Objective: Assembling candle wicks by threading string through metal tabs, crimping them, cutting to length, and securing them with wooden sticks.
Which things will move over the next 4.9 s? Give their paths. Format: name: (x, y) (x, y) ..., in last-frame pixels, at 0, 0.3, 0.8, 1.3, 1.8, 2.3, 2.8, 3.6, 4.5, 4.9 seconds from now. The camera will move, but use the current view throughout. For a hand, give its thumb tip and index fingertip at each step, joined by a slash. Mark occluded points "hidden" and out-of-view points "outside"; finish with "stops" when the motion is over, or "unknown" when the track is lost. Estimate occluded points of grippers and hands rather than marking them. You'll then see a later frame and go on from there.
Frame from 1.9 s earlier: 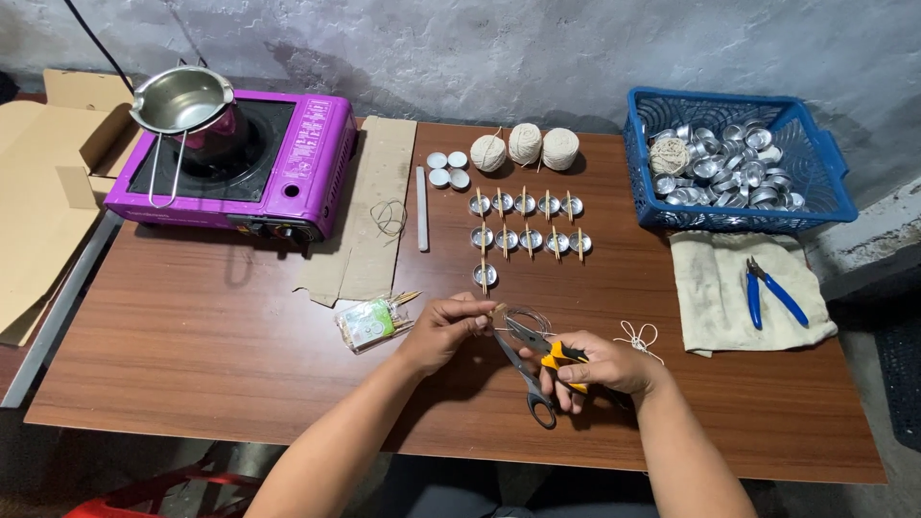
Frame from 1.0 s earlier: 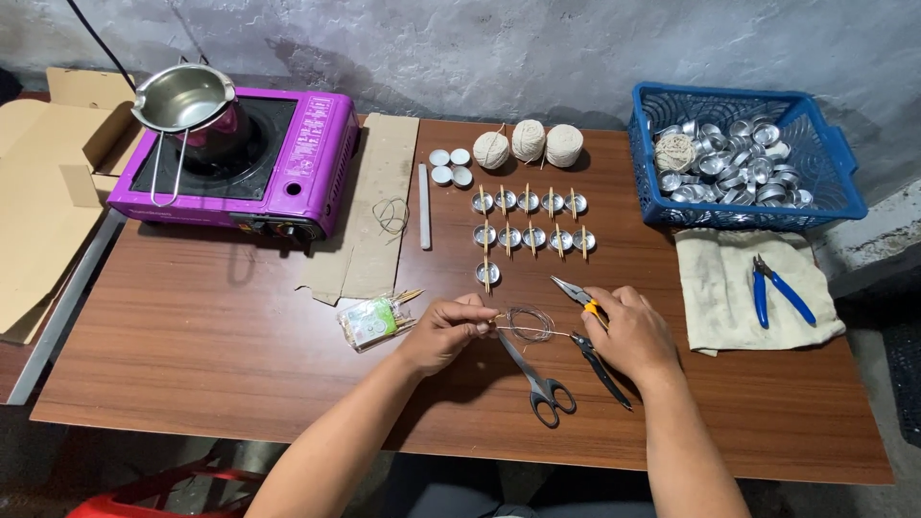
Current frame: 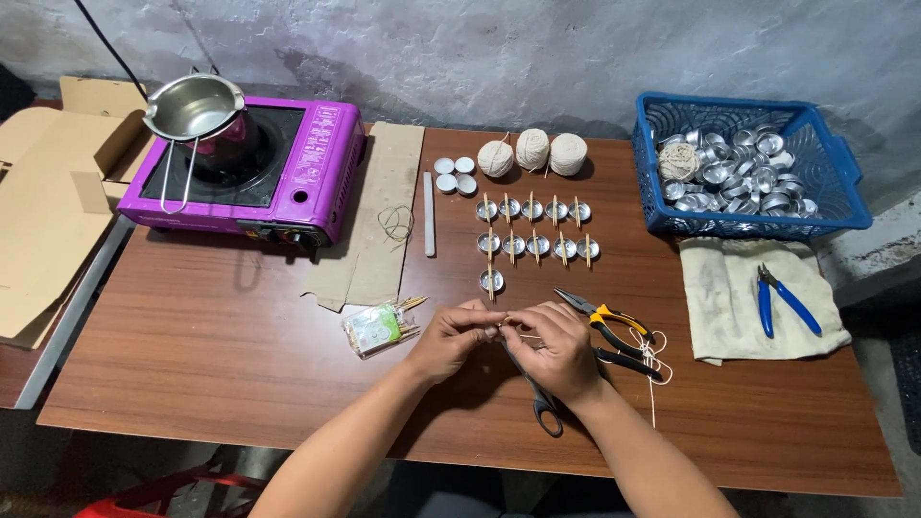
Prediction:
wooden stick wick holder with wick: (502, 325) (504, 325) (506, 326) (511, 334) (502, 348) (514, 337) (511, 335) stops
left hand: (501, 333)/(507, 316) (505, 334)/(511, 316) (505, 334)/(512, 312) (507, 337)/(505, 322) (496, 333)/(494, 319) (517, 352)/(515, 336) (500, 328)/(501, 333) (511, 343)/(506, 332) stops
right hand: (502, 326)/(506, 319) (505, 326)/(510, 321) (510, 329)/(510, 332) (516, 337)/(519, 343) (500, 352)/(499, 359) (521, 333)/(519, 333) (527, 329)/(526, 335) (518, 326)/(518, 331) (513, 329)/(511, 324) (516, 327)/(514, 332)

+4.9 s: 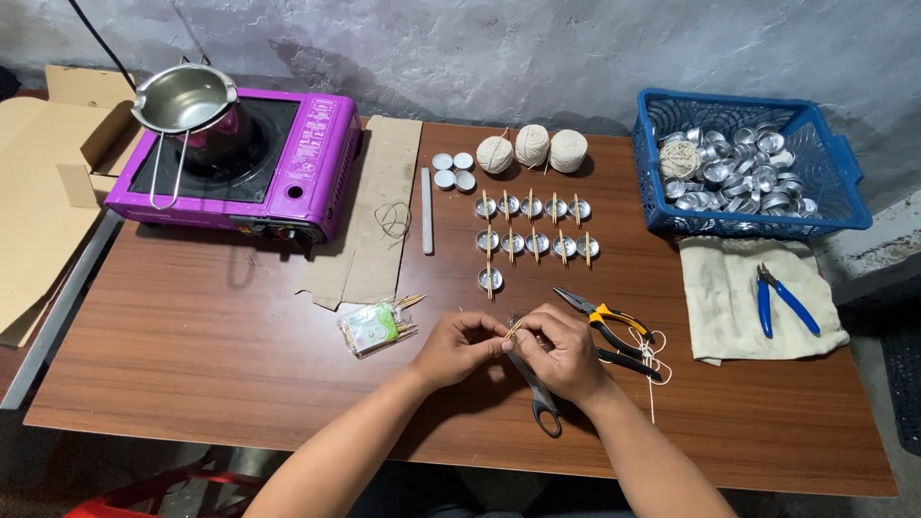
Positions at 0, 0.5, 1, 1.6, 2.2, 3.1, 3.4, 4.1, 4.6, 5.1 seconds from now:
yellow and black needle-nose pliers: (599, 314) (599, 314) (599, 314) (593, 310) (556, 316) (537, 321) (535, 321) (534, 323) (533, 325) (525, 334)
wooden stick wick holder with wick: (512, 329) (510, 330) (510, 326) (490, 309) (486, 308) stops
left hand: (515, 342)/(510, 332) (509, 336)/(511, 335) (510, 330)/(513, 330) (490, 311)/(496, 314) (485, 311)/(490, 314) stops
right hand: (517, 327)/(516, 332) (518, 324)/(513, 332) (520, 330)/(512, 335) (584, 327)/(595, 297) (552, 327)/(544, 301) (558, 319)/(529, 302) (558, 319)/(531, 304) (553, 319)/(526, 305) (555, 321)/(526, 307) (512, 337)/(503, 315)

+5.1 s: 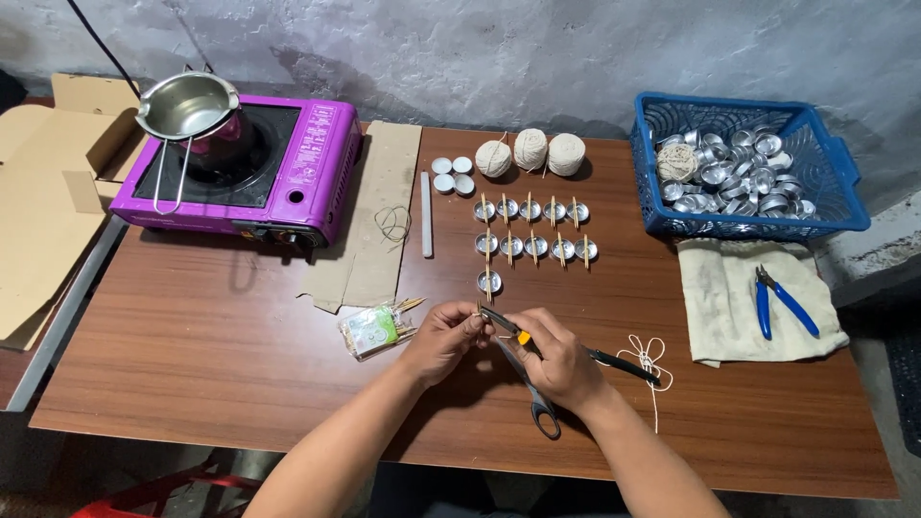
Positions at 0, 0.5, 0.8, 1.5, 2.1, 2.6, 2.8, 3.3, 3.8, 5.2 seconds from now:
yellow and black needle-nose pliers: (522, 337) (526, 340) (530, 341) (525, 342) (531, 332) (532, 326) (527, 328) (519, 333) (522, 339) (571, 314)
left hand: (483, 315)/(487, 314) (487, 317)/(488, 318) (483, 314)/(483, 313) (468, 302)/(470, 295) (477, 313)/(479, 303) (487, 305)/(493, 302) (489, 314)/(471, 294) (487, 314)/(457, 299) (478, 312)/(472, 307) (504, 332)/(484, 314)
right hand: (510, 340)/(501, 318) (508, 345)/(503, 326) (515, 345)/(508, 332) (516, 347)/(510, 332) (537, 336)/(522, 320) (544, 331)/(529, 311) (541, 334)/(525, 314) (513, 335)/(506, 322) (515, 346)/(507, 353) (567, 328)/(565, 302)

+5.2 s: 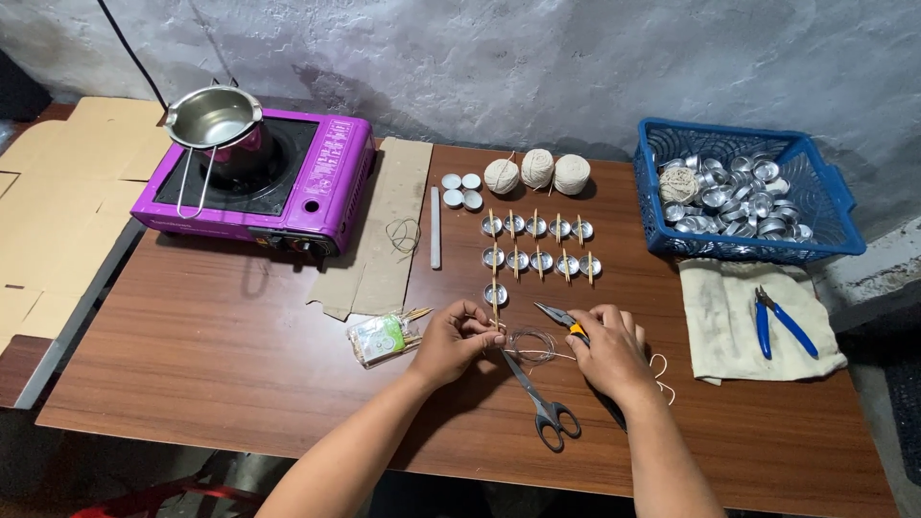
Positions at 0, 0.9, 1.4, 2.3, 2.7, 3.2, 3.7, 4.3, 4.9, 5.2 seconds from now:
wooden stick wick holder with wick: (497, 325) (512, 335) (515, 339) (515, 339) (509, 344) (482, 305) (477, 304) (486, 309) (520, 352) (522, 343)
left hand: (512, 343)/(493, 324) (510, 344)/(493, 338) (510, 348)/(492, 344) (511, 350)/(489, 346) (517, 354)/(499, 352) (489, 315)/(466, 315) (483, 311)/(461, 311) (491, 320)/(465, 316) (521, 358)/(507, 348) (515, 349)/(517, 342)
right hand: (572, 342)/(570, 317) (516, 339)/(517, 337) (519, 342)/(520, 337) (526, 338)/(520, 330) (517, 347)/(515, 341) (525, 361)/(525, 336) (526, 351)/(523, 334) (543, 361)/(535, 330) (524, 343)/(519, 341) (526, 337)/(524, 334)

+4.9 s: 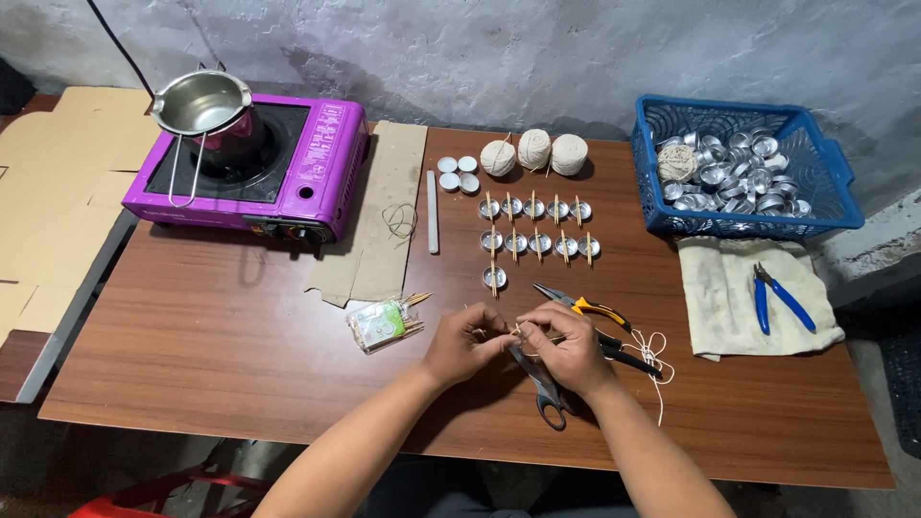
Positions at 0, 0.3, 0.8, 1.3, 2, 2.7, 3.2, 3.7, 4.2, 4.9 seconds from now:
wooden stick wick holder with wick: (517, 332) (518, 324) (509, 320) (509, 321) (514, 323) (507, 313) (507, 311) (494, 299) stops
aluminium tealight cup: hidden hidden hidden hidden hidden hidden (717, 179) (551, 256) (523, 280) (520, 278)
left hand: (517, 339)/(504, 329) (511, 330)/(513, 324) (502, 332)/(507, 324) (502, 333)/(506, 328) (511, 332)/(515, 329) (505, 327)/(507, 321) (505, 327)/(507, 319) (494, 313)/(495, 309) (492, 311)/(495, 306) (494, 309)/(492, 299)
right hand: (521, 323)/(515, 321) (522, 318)/(520, 315) (514, 319)/(512, 318) (513, 317)/(512, 318) (523, 318)/(521, 314) (689, 203)/(693, 201) (713, 181)/(715, 184) (554, 270)/(550, 266) (533, 294)/(531, 274) (525, 305)/(522, 297)

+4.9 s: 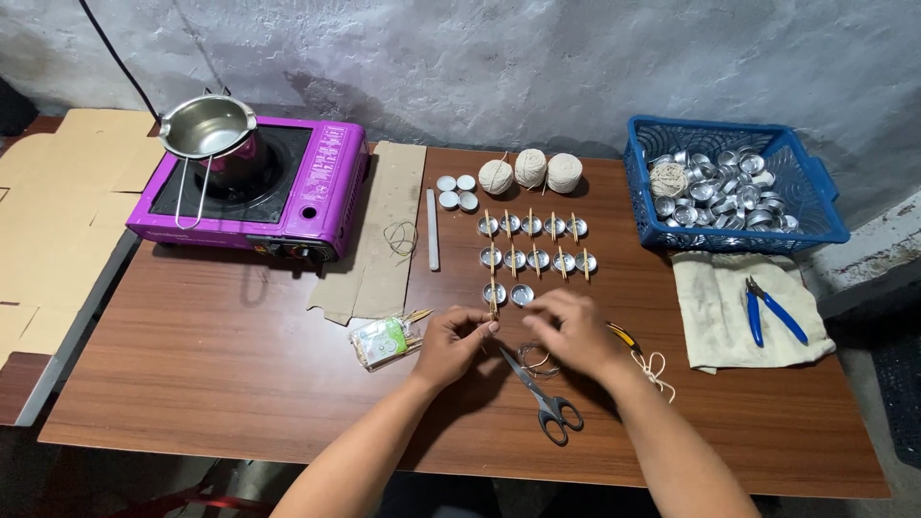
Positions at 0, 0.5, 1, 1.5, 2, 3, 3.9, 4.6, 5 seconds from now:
wooden stick wick holder with wick: (494, 315) (505, 329) (526, 297) stops
loose wooden toothpick: hidden hidden hidden hidden (476, 337) (423, 313) (434, 318) (466, 331) (474, 358)
left hand: (496, 326)/(494, 316) (506, 332)/(501, 311) (506, 337)/(503, 326) (503, 335)/(502, 330) (469, 337)/(475, 324) (406, 300)/(409, 296) (422, 314)/(416, 313) (416, 286)/(424, 292) (427, 290)/(429, 295)
right hand: (526, 321)/(523, 313) (512, 327)/(508, 333) (528, 317)/(528, 327) (522, 319)/(530, 334) (548, 309)/(544, 310) (567, 293)/(561, 296) stops

